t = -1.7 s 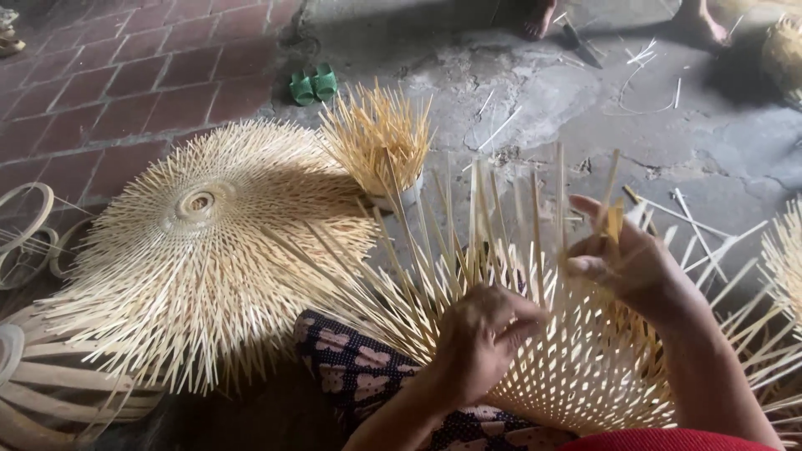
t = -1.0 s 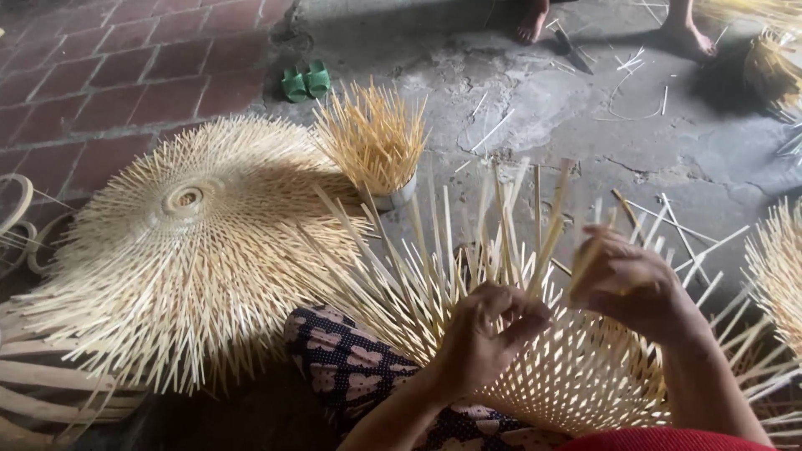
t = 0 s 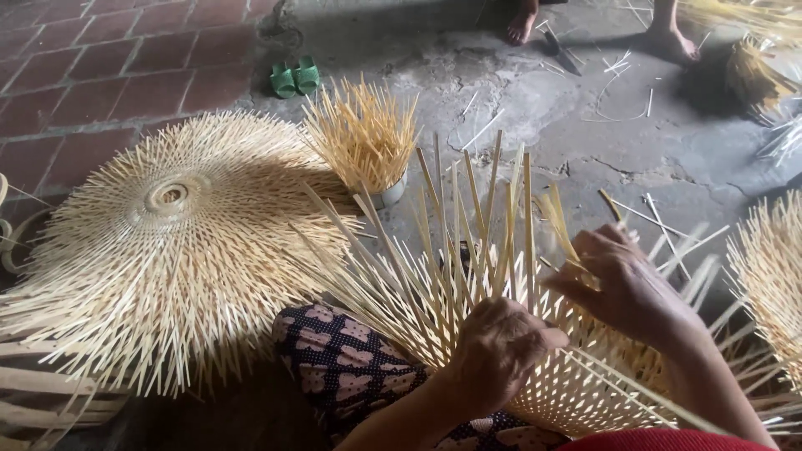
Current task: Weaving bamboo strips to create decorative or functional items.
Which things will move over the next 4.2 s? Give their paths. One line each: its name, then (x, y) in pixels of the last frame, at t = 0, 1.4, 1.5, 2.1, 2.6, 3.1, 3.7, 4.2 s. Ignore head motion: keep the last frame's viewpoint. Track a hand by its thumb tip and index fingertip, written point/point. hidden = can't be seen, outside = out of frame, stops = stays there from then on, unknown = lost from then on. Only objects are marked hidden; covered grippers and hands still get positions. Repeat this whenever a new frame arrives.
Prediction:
partly woven bamboo basket with long loose strips: (545, 348) (546, 342) (547, 339) (546, 346) (532, 313) (545, 335) (558, 301) (543, 329)
left hand: (552, 341)/(551, 342) (547, 330)/(551, 336) (550, 333)/(555, 341) (543, 314)/(536, 303) (497, 332)/(487, 314) (499, 307)/(485, 267) (560, 295)/(539, 283) (525, 302)/(517, 294)
right hand: (555, 287)/(563, 278) (568, 285)/(569, 278) (560, 288)/(563, 276) (564, 292)/(564, 280) (577, 263)/(574, 258) (576, 262)/(572, 258) (650, 201)/(655, 205) (574, 233)/(568, 239)

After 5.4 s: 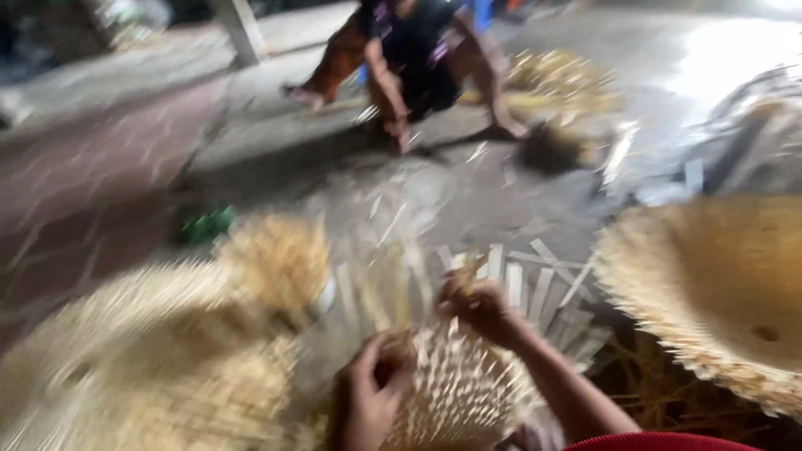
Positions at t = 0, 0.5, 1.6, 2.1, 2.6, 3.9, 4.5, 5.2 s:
partly woven bamboo basket with long loose strips: (457, 370) (447, 393) (448, 401) (445, 405) (452, 408) (443, 408) (444, 406) (451, 408)
left hand: (408, 368)/(395, 327) (420, 374)/(413, 374) (447, 389)/(446, 392) (440, 382)/(429, 379) (444, 394)/(443, 391) (418, 391)/(403, 383) (437, 397)/(427, 391) (444, 395)/(437, 391)
right hand: (446, 304)/(447, 310) (457, 318)/(456, 320) (451, 349)/(448, 335) (452, 363)/(452, 356) (458, 339)/(453, 330) (464, 339)/(464, 336) (450, 350)/(445, 338) (476, 369)/(453, 347)

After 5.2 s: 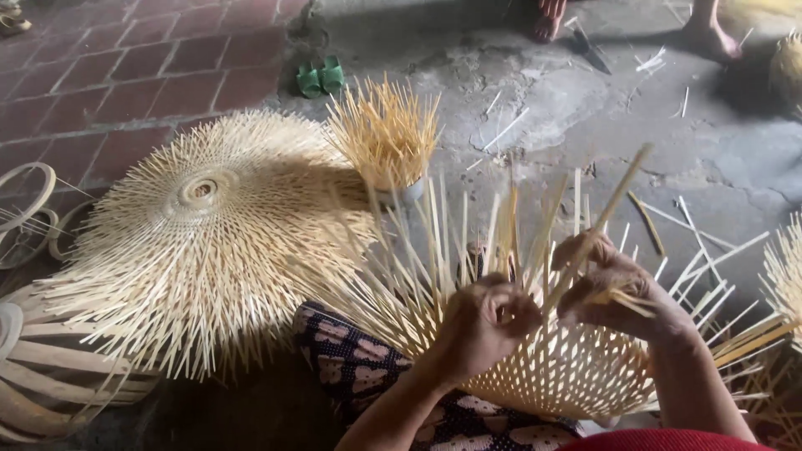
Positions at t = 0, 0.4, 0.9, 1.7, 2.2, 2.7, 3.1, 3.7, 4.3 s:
left hand: (539, 322)/(534, 317) (533, 327)/(530, 329) (545, 324)/(544, 311) (547, 327)/(544, 324) (550, 329)/(544, 319) (553, 339)/(559, 340) (547, 317)/(538, 318) (510, 300)/(515, 262) (540, 325)/(540, 328)
right hand: (589, 310)/(568, 280) (574, 260)/(573, 252) (596, 244)/(587, 242) (577, 286)/(574, 263) (578, 271)/(597, 262) (561, 298)/(572, 285) (577, 308)/(579, 295) (571, 265)/(576, 269) (570, 270)/(568, 250)

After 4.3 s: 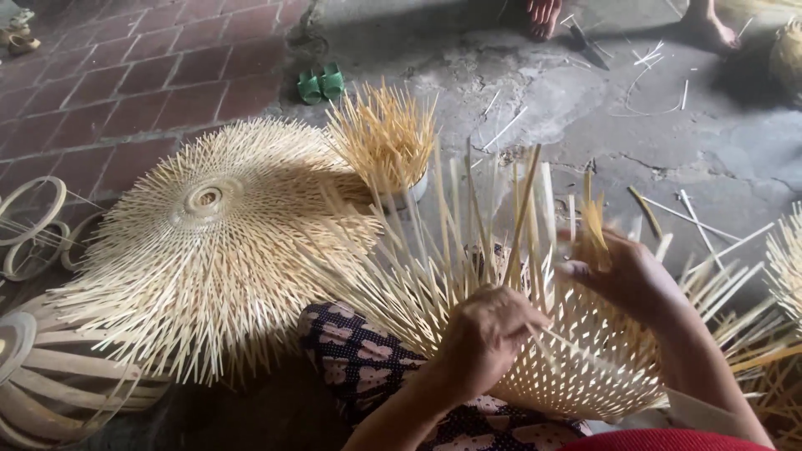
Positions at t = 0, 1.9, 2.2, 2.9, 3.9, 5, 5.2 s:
partly woven bamboo basket with long loose strips: (549, 341) (540, 289) (555, 301) (555, 323) (559, 329) (556, 320) (552, 310)
right hand: (567, 265)/(565, 245) (582, 228)/(588, 229) (572, 233)/(583, 238) (585, 240)/(591, 244) (581, 279)/(576, 255) (599, 247)/(603, 264) (636, 259)/(631, 268)

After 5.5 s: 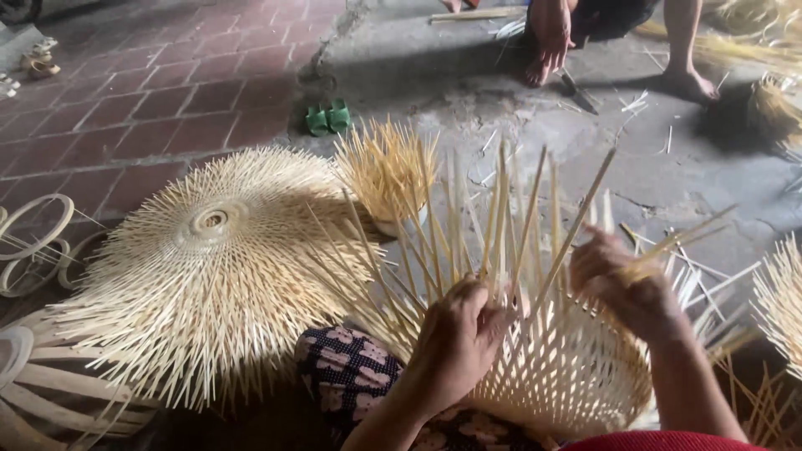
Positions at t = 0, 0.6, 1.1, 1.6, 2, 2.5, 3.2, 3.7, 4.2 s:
partly woven bamboo basket with long loose strips: (539, 351) (544, 359) (542, 361) (544, 366) stops
left hand: (507, 318)/(495, 309) (536, 330)/(527, 322) (538, 322)/(537, 332) (553, 345)/(561, 352) (548, 336)/(548, 334) (544, 340)/(542, 335) (559, 356)/(556, 355) (568, 363)/(571, 361) (549, 336)/(540, 340)
right hand: (585, 279)/(582, 293) (567, 282)/(570, 293) (579, 282)/(582, 288) (578, 323)/(577, 301) (573, 320)/(582, 316) (573, 318)/(572, 308) (590, 317)/(583, 300) (578, 317)/(583, 309) (575, 327)/(580, 317)

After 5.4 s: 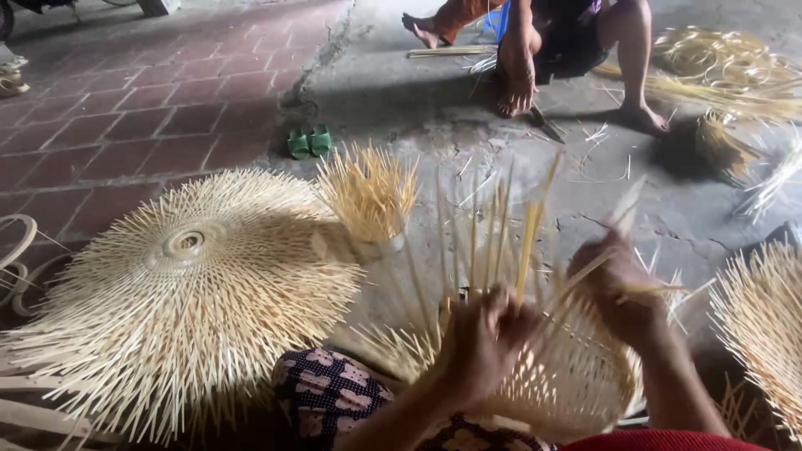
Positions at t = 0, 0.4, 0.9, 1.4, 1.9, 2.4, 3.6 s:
partly woven bamboo basket with long loose strips: (533, 357) (520, 377) (534, 344) (522, 376) (521, 389) stops
left hand: (540, 316)/(522, 319) (547, 336)/(529, 326) (569, 323)/(550, 329) (545, 356)/(528, 352) (550, 373)/(531, 378) (541, 378)/(537, 382) (527, 352)/(515, 353)
right hand: (588, 267)/(577, 272) (573, 288)/(566, 297) (622, 245)/(611, 260) (578, 301)/(570, 290) (575, 301)/(566, 305) (552, 326)/(547, 285) (546, 354)/(547, 346)

